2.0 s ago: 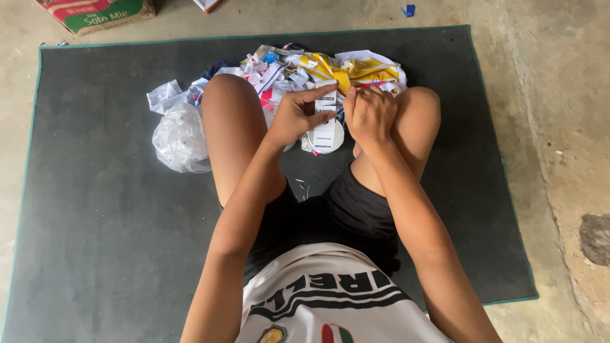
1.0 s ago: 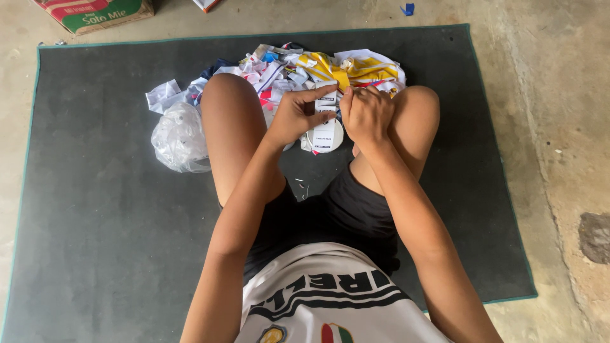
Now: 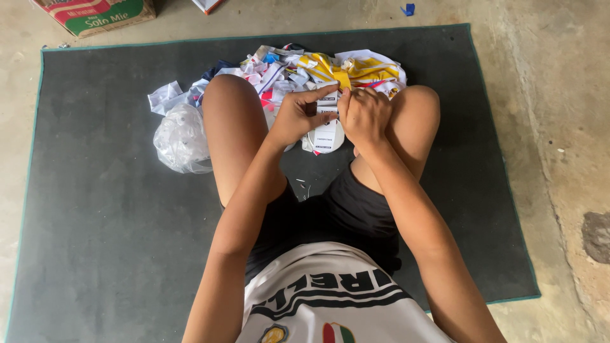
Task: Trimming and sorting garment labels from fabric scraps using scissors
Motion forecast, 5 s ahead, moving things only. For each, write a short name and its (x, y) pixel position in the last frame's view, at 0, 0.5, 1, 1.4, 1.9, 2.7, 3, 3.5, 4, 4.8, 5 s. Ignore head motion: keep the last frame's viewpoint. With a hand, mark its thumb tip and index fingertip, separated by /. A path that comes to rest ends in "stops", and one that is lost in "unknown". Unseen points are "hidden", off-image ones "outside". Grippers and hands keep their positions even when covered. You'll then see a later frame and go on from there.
red-handled thread snips: (339, 105) (347, 98) (355, 87) (392, 79) (396, 82) (371, 78) (362, 83) (347, 110) (354, 90) (347, 102) (345, 102)
white printed label strip: (327, 114) (321, 91) (329, 97) (351, 88) (355, 91) (340, 91) (336, 98) (321, 103) (318, 111) (328, 115) (328, 115)
white garment label: hidden (322, 125) (326, 131) (303, 80) (268, 118) hidden hidden hidden hidden hidden hidden
left hand: (335, 117)/(336, 89) (330, 112)/(329, 81) (338, 120)/(338, 88) (311, 78)/(304, 59) (276, 114)/(272, 113) (341, 127)/(331, 76) (335, 114)/(333, 82) (329, 92)/(324, 64) (326, 109)/(322, 71) (333, 111)/(335, 87) (331, 112)/(333, 88)
right hand: (347, 87)/(349, 108) (365, 76)/(356, 105) (334, 95)/(341, 103) (370, 79)/(382, 96) (373, 84)/(375, 86) (351, 85)/(354, 86) (343, 94)/(347, 97) (331, 126)/(335, 125) (372, 72)/(354, 97) (356, 84)/(357, 105) (356, 85)/(356, 106)

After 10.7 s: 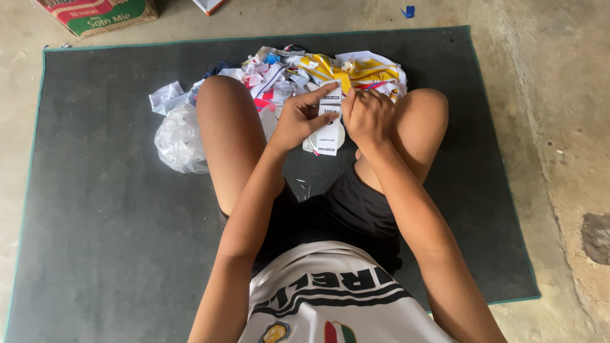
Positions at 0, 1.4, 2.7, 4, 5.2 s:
red-handled thread snips: (342, 105) (392, 79) (370, 82) (384, 49) (356, 84)
white printed label strip: (330, 107) (356, 98) (348, 96) (318, 46) (328, 101)
left hand: (335, 118)/(335, 86) (307, 86)/(301, 78) (356, 115)/(349, 71) (327, 59)/(323, 16) (335, 100)/(333, 69)
right hand: (352, 88)/(354, 104) (368, 80)/(371, 82) (350, 88)/(355, 93) (393, 32)/(374, 58) (360, 68)/(352, 95)

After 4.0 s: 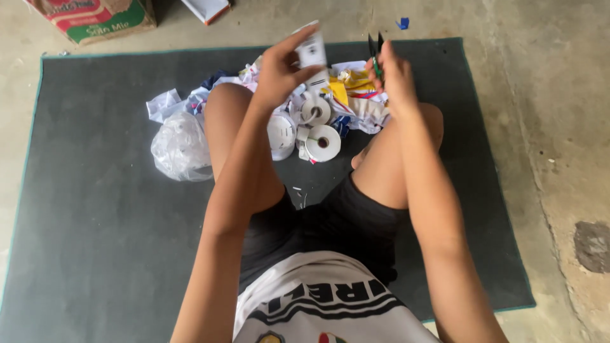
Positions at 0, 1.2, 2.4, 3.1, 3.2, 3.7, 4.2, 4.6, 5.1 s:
red-handled thread snips: (377, 61) (351, 94) (348, 103) (345, 104) stops
white printed label strip: (313, 57) (322, 111) (327, 115) stops
left hand: (322, 70)/(317, 29) (329, 110)/(328, 80) (332, 115)/(334, 84) (335, 119)/(340, 87) stops
right hand: (386, 44)/(368, 69) (354, 79)/(346, 104) (358, 85)/(360, 105) (355, 88)/(358, 111) stops

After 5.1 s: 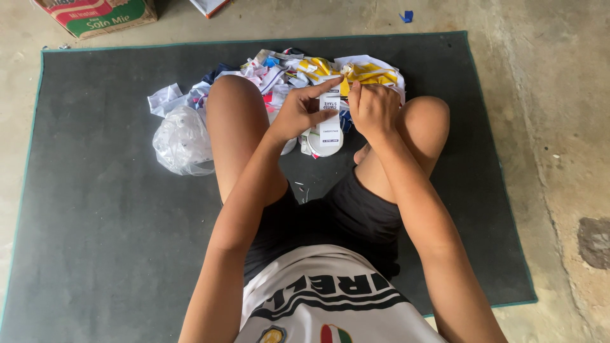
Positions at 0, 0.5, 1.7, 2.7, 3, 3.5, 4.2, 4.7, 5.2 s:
red-handled thread snips: (345, 96) (345, 97) (344, 97) (343, 99) (342, 100) (343, 100) (354, 86) (384, 70) (385, 67)
white printed label strip: (330, 110) (330, 110) (329, 111) (331, 112) (331, 112) (332, 112) (336, 97) (349, 90) (350, 88)
white garment label: hidden hidden hidden hidden hidden hidden (334, 128) (319, 103) (281, 106)
left hand: (336, 114)/(341, 79) (336, 114)/(341, 77) (337, 114)/(341, 75) (339, 116)/(344, 76) (340, 117)/(345, 78) (339, 117)/(344, 76) (339, 120)/(343, 83) (318, 95)/(310, 70) (286, 93)/(282, 92)
right hand: (356, 81)/(360, 101) (356, 80)/(359, 100) (357, 81)/(359, 100) (353, 82)/(356, 102) (353, 83)/(356, 103) (353, 82)/(356, 101) (334, 92)/(343, 104) (364, 74)/(368, 81) (364, 69)/(370, 77)

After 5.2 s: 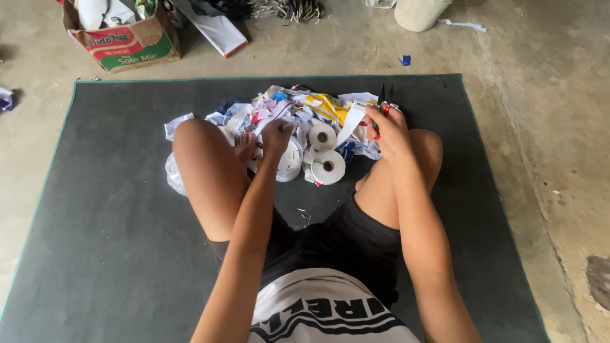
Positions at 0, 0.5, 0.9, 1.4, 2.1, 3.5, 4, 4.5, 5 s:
red-handled thread snips: (384, 105) (382, 102) (382, 102) (378, 103) (345, 116) (345, 125) stops
white printed label strip: (352, 122) (347, 117) (346, 116) (348, 121) (327, 119) (326, 140) stops
white garment label: (289, 136) (285, 153) (286, 156) hidden hidden hidden hidden hidden hidden
left hand: (293, 125)/(290, 124) (285, 146)/(285, 146) (286, 148)/(283, 144) (280, 123)/(278, 121) (321, 125)/(321, 102) (336, 147)/(335, 108) stops
right hand: (365, 106)/(371, 113) (363, 104)/(368, 112) (363, 104)/(368, 111) (361, 105)/(366, 113) (333, 127)/(341, 134) (351, 112)/(353, 131) stops

